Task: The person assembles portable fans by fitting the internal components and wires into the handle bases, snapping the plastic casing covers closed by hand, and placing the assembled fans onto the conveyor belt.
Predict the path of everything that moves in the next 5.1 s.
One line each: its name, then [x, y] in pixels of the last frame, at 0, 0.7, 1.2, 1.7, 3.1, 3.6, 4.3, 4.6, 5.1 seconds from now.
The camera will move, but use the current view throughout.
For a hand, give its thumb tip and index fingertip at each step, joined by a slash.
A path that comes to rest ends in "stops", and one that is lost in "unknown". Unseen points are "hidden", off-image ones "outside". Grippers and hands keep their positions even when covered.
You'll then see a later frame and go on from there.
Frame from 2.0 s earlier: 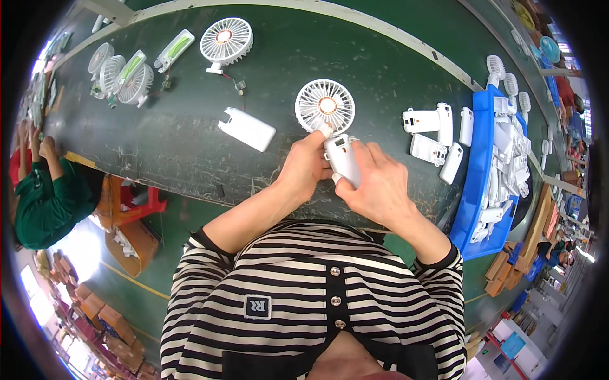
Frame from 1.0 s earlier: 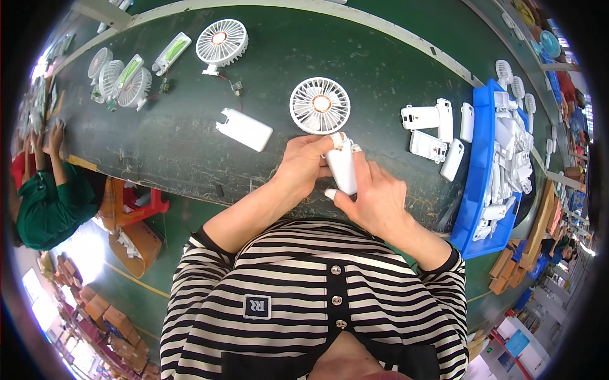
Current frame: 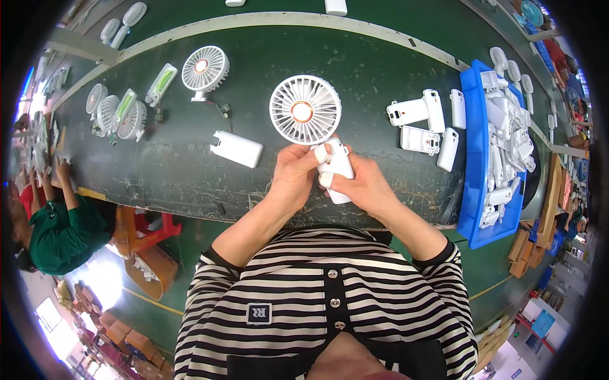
white portable fan: [313, 133] [312, 126] [409, 12] outside [456, 28] stops
white handle cover: [337, 171] [336, 160] [413, 38] hidden hidden hidden hidden hidden hidden
white portable fan: [204, 79] [204, 79] [204, 79] [204, 79] [350, 90] [346, 107] [338, 125] [334, 121] [313, 124]
left hand: [325, 146]/[336, 139] [335, 150]/[338, 135] [332, 140]/[336, 135] [347, 138]/[346, 136] [300, 137]/[321, 127] [317, 136]/[336, 148] [333, 154]/[337, 140] [332, 137]/[333, 137] [307, 122]/[318, 132]
right hand: [325, 177]/[327, 168] [325, 168]/[324, 158] [402, 46]/[407, 38] [360, 12]/outside [380, 73]/[350, 63] [380, 98]/[352, 87] [360, 112]/[356, 93] [354, 109]/[348, 91] [340, 153]/[339, 138]

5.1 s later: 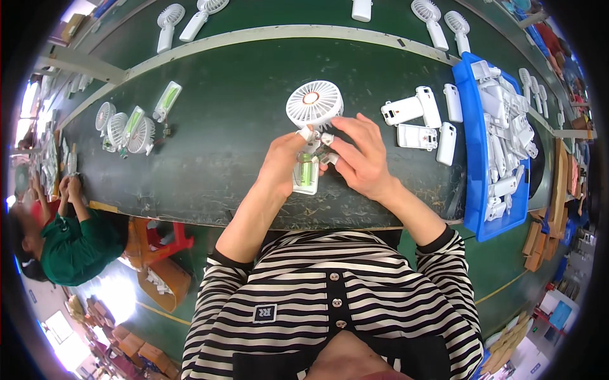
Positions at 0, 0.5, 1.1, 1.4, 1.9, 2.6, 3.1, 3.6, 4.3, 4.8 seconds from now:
white portable fan: [311, 128] [323, 144] [321, 136] [320, 130] [323, 132] [324, 133] [324, 136] [324, 140] [328, 147] [332, 142]
left hand: [306, 127]/[318, 137] [318, 148]/[333, 152] [313, 138]/[329, 143] [313, 136]/[328, 136] [313, 135]/[328, 135] [313, 136]/[329, 132] [314, 141]/[328, 139] [317, 152]/[328, 151] [326, 162]/[333, 159] [319, 161]/[330, 155]
right hand: [339, 155]/[336, 140] [335, 156]/[328, 147] [335, 164]/[335, 156] [338, 164]/[338, 160] [344, 153]/[341, 146] [348, 151]/[343, 143] [345, 157]/[339, 148] [341, 166]/[339, 158] [344, 171]/[343, 165] [346, 167]/[348, 160]

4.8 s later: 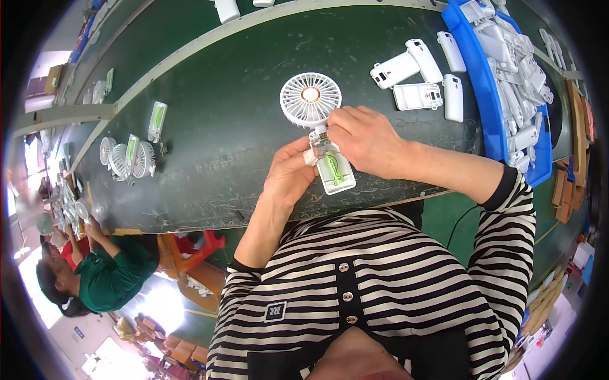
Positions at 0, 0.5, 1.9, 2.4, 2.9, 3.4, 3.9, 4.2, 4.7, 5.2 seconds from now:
white portable fan: [317, 123] [312, 124] [292, 121] [296, 123] [315, 127] [296, 126] [307, 125] stops
white handle cover: [424, 61] [424, 61] [424, 61] [424, 61] [424, 61] [419, 54] [425, 47] [387, 100] [355, 151] [343, 158]
left hand: [310, 146]/[325, 136] [305, 149]/[320, 133] [307, 134]/[310, 126] [310, 137]/[308, 125] [323, 145]/[332, 141] [308, 139]/[316, 135] [313, 138]/[323, 136] [315, 139]/[324, 137] [320, 138]/[326, 136] [308, 131]/[323, 132]
right hand: [342, 145]/[341, 138] [341, 140]/[338, 134] [325, 151]/[324, 109] [310, 145]/[318, 104] [321, 97]/[314, 68] [411, 73]/[416, 58] [428, 66]/[436, 50] [389, 121]/[397, 82] [360, 172]/[359, 132] [348, 178]/[345, 138]

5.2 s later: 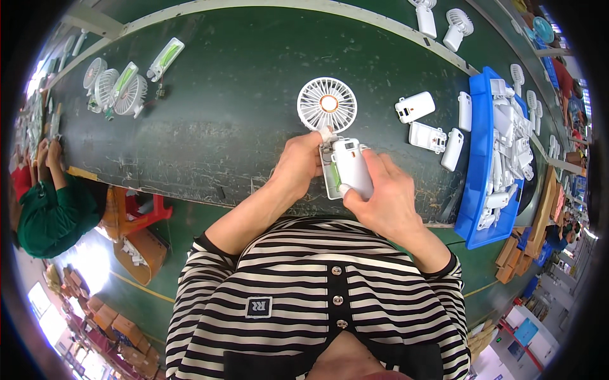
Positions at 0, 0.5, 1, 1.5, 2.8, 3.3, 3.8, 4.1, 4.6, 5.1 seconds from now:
white portable fan: [328, 125] [330, 125] [331, 125] [331, 126] [347, 119] [367, 86] outside outside stops
white handle cover: [352, 168] [339, 163] [339, 166] [343, 168] [374, 162] [386, 130] [423, 17] outside stops
white portable fan: hidden hidden hidden hidden hidden outside outside outside outside [178, 46]
left hand: [327, 131]/[337, 137] [323, 122]/[339, 132] [338, 139]/[345, 141] [336, 136]/[343, 140] [350, 147]/[352, 128] [353, 113]/[355, 102] [354, 100]/[341, 107] [356, 101]/[346, 106] [362, 100]/[349, 108] [358, 105]/[351, 109]
right hand: [355, 188]/[366, 151] [342, 183]/[353, 150] [340, 183]/[351, 149] [337, 194]/[354, 156] [337, 161]/[337, 147] [349, 130]/[348, 118] [423, 18]/[432, 15] outside [226, 16]/[230, 18] outside

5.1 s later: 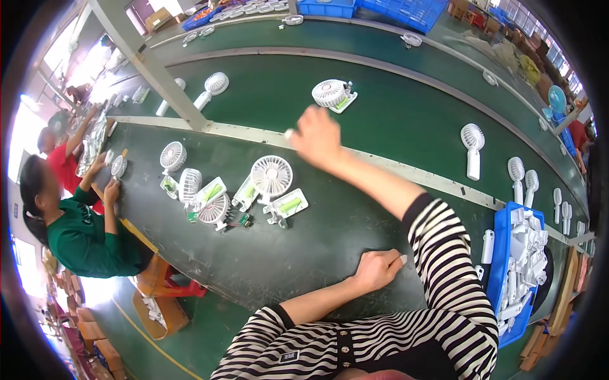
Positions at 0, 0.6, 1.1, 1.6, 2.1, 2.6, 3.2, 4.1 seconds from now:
white portable fan: [333, 95] [333, 116] [383, 254] [419, 293] [412, 292] [446, 255] [393, 269] [383, 262]
left hand: [403, 258]/[397, 260] [403, 257]/[396, 261] [392, 335]/[391, 329] [368, 244]/[395, 227] [373, 238]/[391, 236] [378, 288]/[382, 282] [386, 293]/[389, 284] [384, 274]/[385, 276]
right hand: [293, 136]/[305, 126] [325, 131]/[342, 103] [381, 281]/[395, 238] [442, 311]/[452, 292] [408, 312]/[439, 287] [460, 267]/[477, 238] [418, 238]/[410, 236] [419, 246]/[417, 236]

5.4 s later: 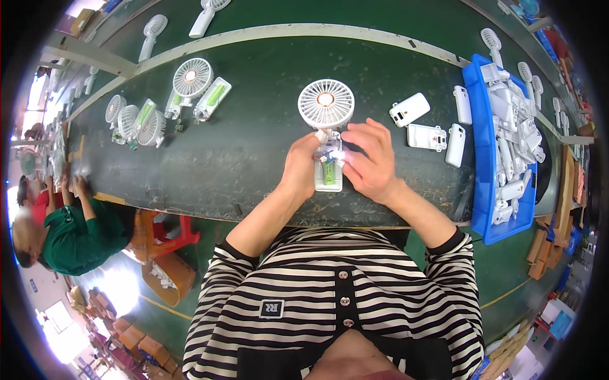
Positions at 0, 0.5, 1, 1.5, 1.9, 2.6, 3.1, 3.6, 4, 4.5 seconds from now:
white portable fan: [326, 125] [334, 127] [336, 129] [336, 130] [336, 131] [338, 135] [334, 137] [337, 135] [330, 137] [330, 139]
left hand: [321, 133]/[334, 134] [328, 133]/[341, 136] [325, 133]/[340, 133] [327, 132]/[341, 135] [328, 137]/[340, 140] [337, 153]/[342, 152] [335, 155]/[340, 156] [324, 153]/[338, 148] [330, 164]/[340, 154] [332, 152]/[340, 149]
right hand: [345, 161]/[349, 155] [352, 154]/[352, 148] [361, 149]/[356, 140] [360, 151]/[352, 140] [353, 154]/[348, 143] [349, 161]/[345, 152] [352, 162]/[353, 157] [360, 157]/[358, 151] [351, 162]/[351, 155] [349, 165]/[350, 158]

